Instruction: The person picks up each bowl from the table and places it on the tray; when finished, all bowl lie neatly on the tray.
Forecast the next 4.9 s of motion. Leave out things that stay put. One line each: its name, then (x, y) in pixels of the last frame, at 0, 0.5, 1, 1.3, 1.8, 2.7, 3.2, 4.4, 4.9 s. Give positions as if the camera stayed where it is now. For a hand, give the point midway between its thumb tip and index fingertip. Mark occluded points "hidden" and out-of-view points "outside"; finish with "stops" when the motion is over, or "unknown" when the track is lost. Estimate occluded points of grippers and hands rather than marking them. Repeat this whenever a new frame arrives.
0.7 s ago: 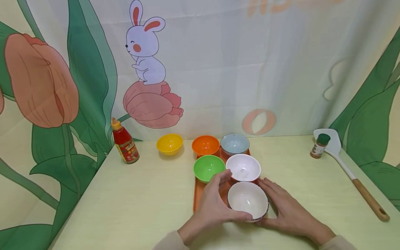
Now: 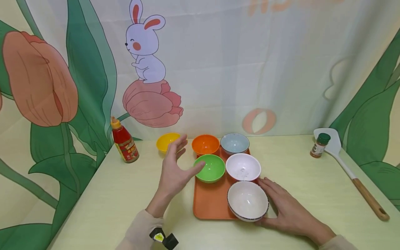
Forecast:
yellow plastic bowl: (169, 143) (169, 143) (169, 143) (169, 143) (170, 144) (167, 140) (169, 134) (205, 190) (208, 198)
left hand: (196, 146) (176, 139) (169, 131) (168, 130) (172, 139) (168, 138) (170, 133) (204, 184) (207, 191)

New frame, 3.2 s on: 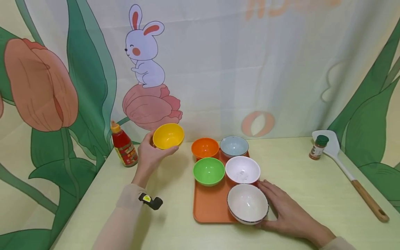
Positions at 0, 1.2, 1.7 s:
yellow plastic bowl: (168, 138) (205, 193) (208, 201)
left hand: (169, 136) (203, 187) (207, 194)

